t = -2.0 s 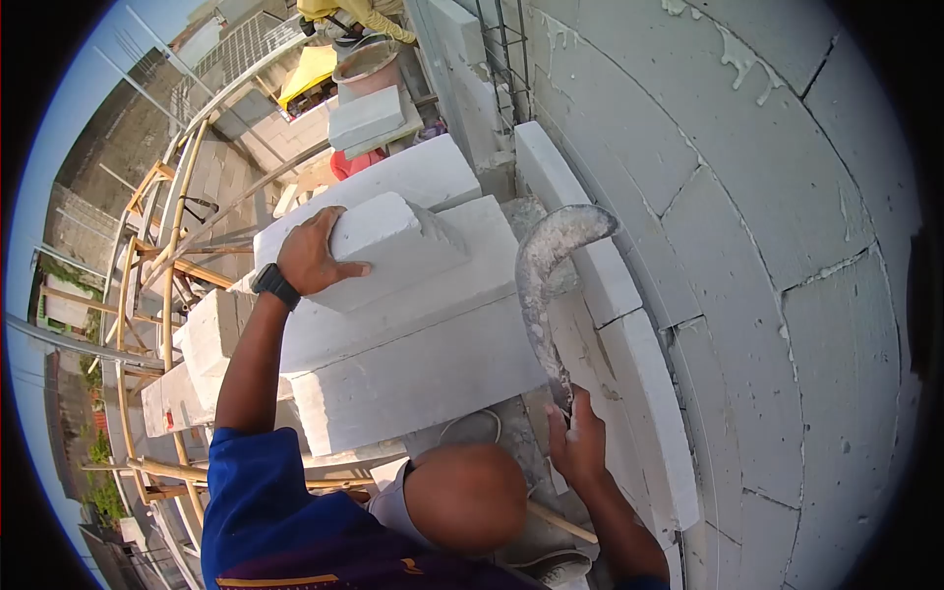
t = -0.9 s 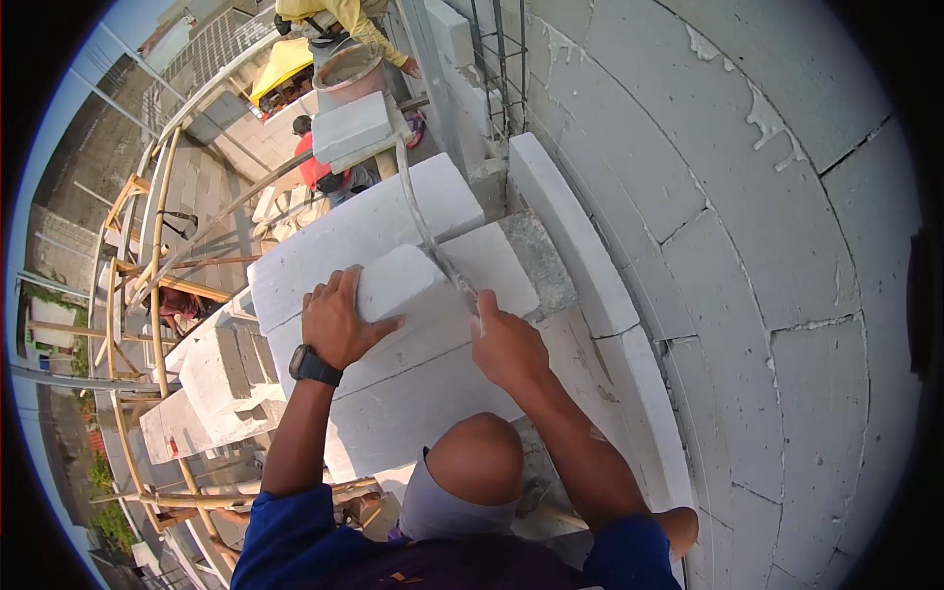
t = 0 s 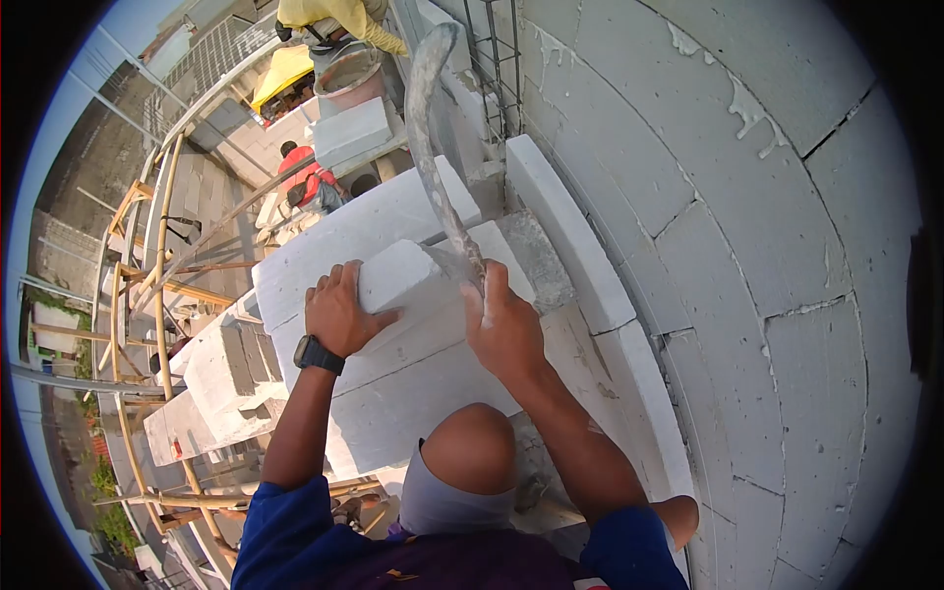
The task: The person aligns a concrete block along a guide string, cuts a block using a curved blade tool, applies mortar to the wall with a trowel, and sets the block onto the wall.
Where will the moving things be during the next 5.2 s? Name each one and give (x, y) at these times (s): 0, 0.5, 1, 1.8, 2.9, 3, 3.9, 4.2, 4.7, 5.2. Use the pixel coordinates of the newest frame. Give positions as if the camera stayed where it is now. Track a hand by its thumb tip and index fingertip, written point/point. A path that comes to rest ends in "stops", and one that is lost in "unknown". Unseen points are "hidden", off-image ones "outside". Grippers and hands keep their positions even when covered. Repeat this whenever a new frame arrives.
curved sickle blade: (431, 177) (438, 190) (432, 226) (486, 159) (469, 182) (436, 239) (471, 177) (447, 217) (456, 197) (471, 208)
small white concrete block: (398, 289) (399, 288) (399, 287) (400, 289) (401, 289) (403, 291) (414, 279) stops
left hand: (395, 317)/(356, 267) (396, 317)/(356, 268) (396, 317)/(355, 268) (397, 315)/(357, 269) (400, 319)/(356, 266) (406, 314)/(363, 258) (431, 292)/(396, 241) stops
right hand: (467, 296)/(488, 277) (473, 295)/(492, 285) (471, 307)/(490, 298) (491, 286)/(512, 279) (479, 302)/(494, 296) (477, 315)/(491, 310) (480, 305)/(497, 296) (483, 318)/(500, 307) (486, 306)/(503, 298) (496, 310)/(512, 302)

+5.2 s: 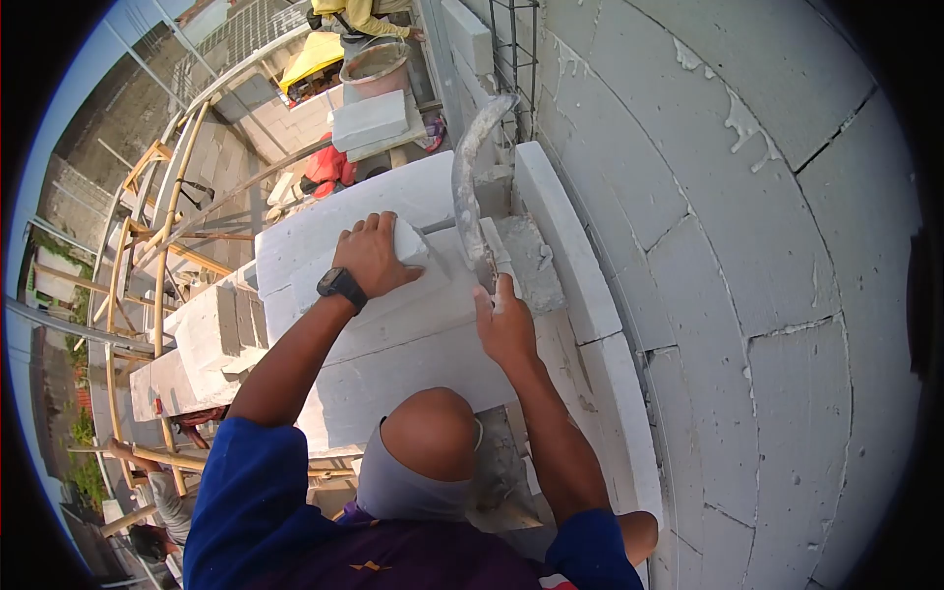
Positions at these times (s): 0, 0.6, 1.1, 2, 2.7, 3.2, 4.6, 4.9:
curved sickle blade: (465, 196) (486, 151) (480, 138) (453, 169) (434, 232) (430, 234) (502, 231) (477, 253)
right hand: (476, 296)/(494, 291) (472, 268)/(490, 267) (481, 254)/(501, 252) (470, 280)/(490, 272) (462, 295)/(479, 291) (456, 311)/(472, 306) (510, 304)/(527, 302) (502, 332)/(518, 326)

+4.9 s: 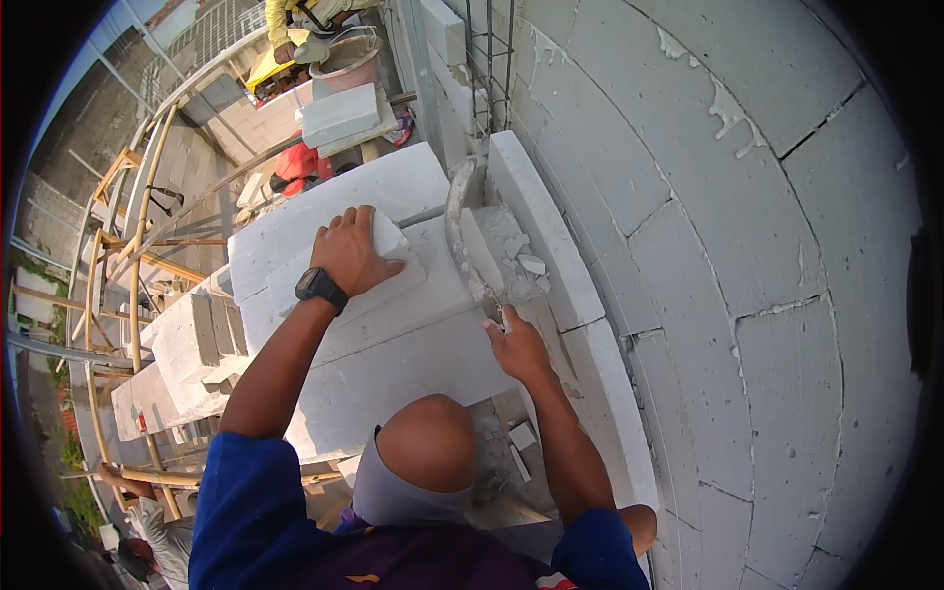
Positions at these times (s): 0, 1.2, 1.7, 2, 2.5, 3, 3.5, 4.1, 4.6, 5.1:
curved sickle blade: (459, 245) (523, 270) (494, 234) (497, 237) (524, 335) (520, 323) (439, 400) (421, 344) (429, 339) (429, 339)
small white concrete block: (382, 252) (374, 249) (380, 248) (381, 246) (382, 249) (326, 265) (324, 267) (372, 243) (374, 243) (382, 244)
right hand: (488, 324)/(504, 317) (540, 338)/(554, 334) (517, 274)/(528, 289) (510, 262)/(516, 284) (552, 374)/(551, 383) (567, 373)/(569, 366) (526, 439)/(517, 415) (494, 291)/(501, 279) (544, 256)/(585, 252) (490, 319)/(496, 296)

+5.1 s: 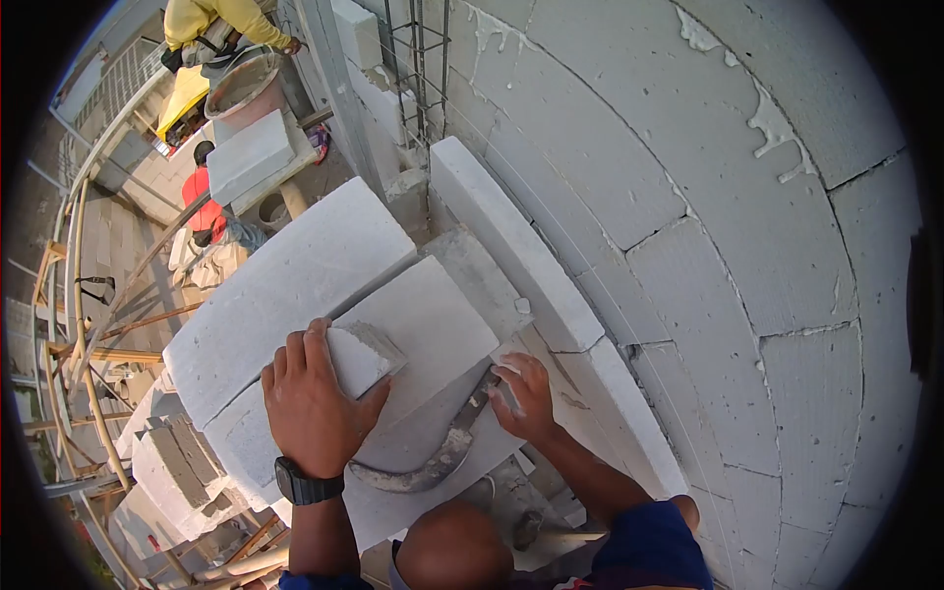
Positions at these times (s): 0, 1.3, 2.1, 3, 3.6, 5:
curved sickle blade: (448, 451) (578, 377) (450, 209) (539, 388) (446, 494) hidden
small white concrete block: (354, 369) (350, 358) (307, 411) (351, 373) (350, 367) hidden
left hand: (376, 386)/(321, 325) (378, 388)/(320, 330) (377, 388)/(317, 324) (378, 389)/(322, 324) (396, 388)/(331, 326) (658, 474)/(677, 444)
right hand: (495, 389)/(496, 361) (595, 414)/(612, 400) (484, 242)/(507, 228) (570, 443)/(589, 424) (486, 468)/(485, 445) outside

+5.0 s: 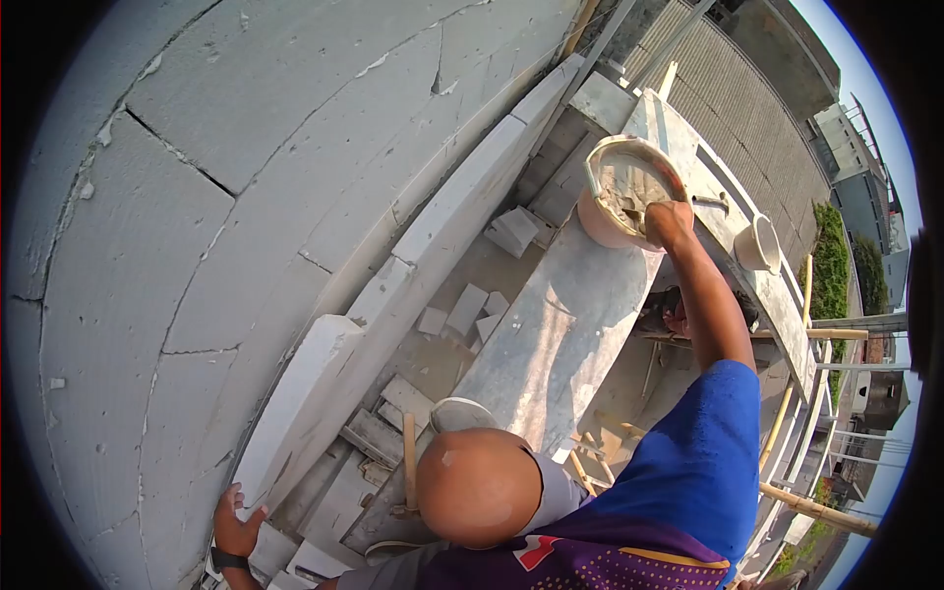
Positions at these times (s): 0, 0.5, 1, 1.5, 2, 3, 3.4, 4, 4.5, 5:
mortar trowel: (637, 211) (644, 208) (653, 210) (329, 431) (219, 577) (210, 565) (209, 574) (209, 580) (216, 587) (220, 578)
left hand: (263, 514)/(236, 487) (294, 500)/(272, 477) (268, 529)/(254, 520) outside outside unknown
right hand: (645, 225)/(655, 224) (667, 222)/(677, 215) (692, 242)/(695, 260) (361, 419)/(381, 413) (235, 570)/(237, 567) (232, 560)/(216, 553) (229, 568)/(214, 561) (224, 578)/(217, 569) (221, 585)/(224, 582) (223, 576)/(229, 571)

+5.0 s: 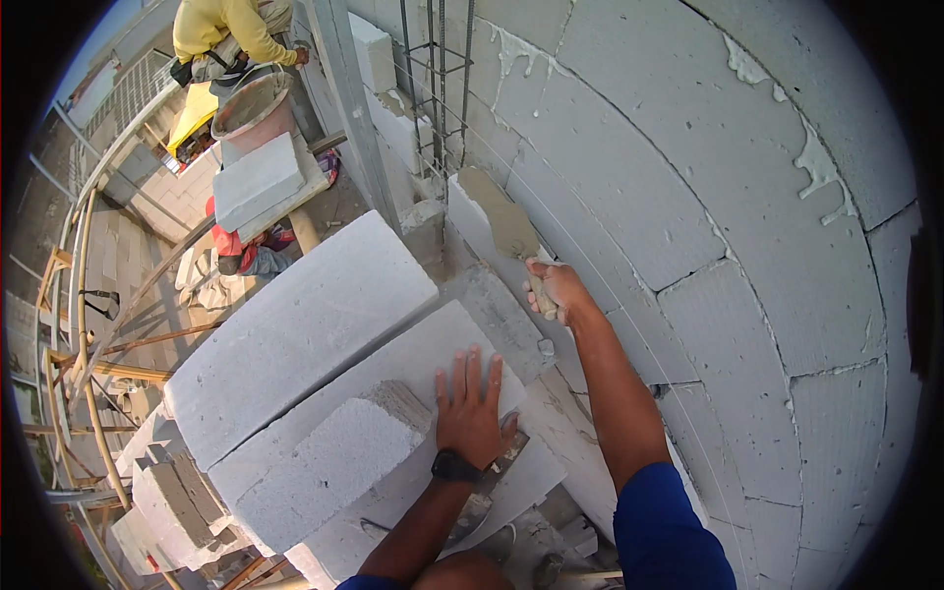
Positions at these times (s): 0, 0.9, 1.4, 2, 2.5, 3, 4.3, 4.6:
small white concrete block: (336, 466) (336, 466) (356, 459) (378, 452) (370, 483) (489, 431) (542, 222) (533, 214)
mortar trowel: (516, 240) (620, 421) outside outside hidden hidden hidden hidden
left hand: (512, 416)/(496, 359) (514, 419)/(500, 363) (506, 408)/(500, 370) (401, 406)/(395, 341) (381, 468)/(313, 402) (374, 405)/(408, 374) (516, 237)/(506, 247) (519, 226)/(508, 237)
right hand: (527, 261)/(524, 274) (630, 479)/(626, 471) outside outside (682, 575)/(688, 553) (608, 513)/(576, 424) (554, 269)/(593, 242) (548, 273)/(589, 243)

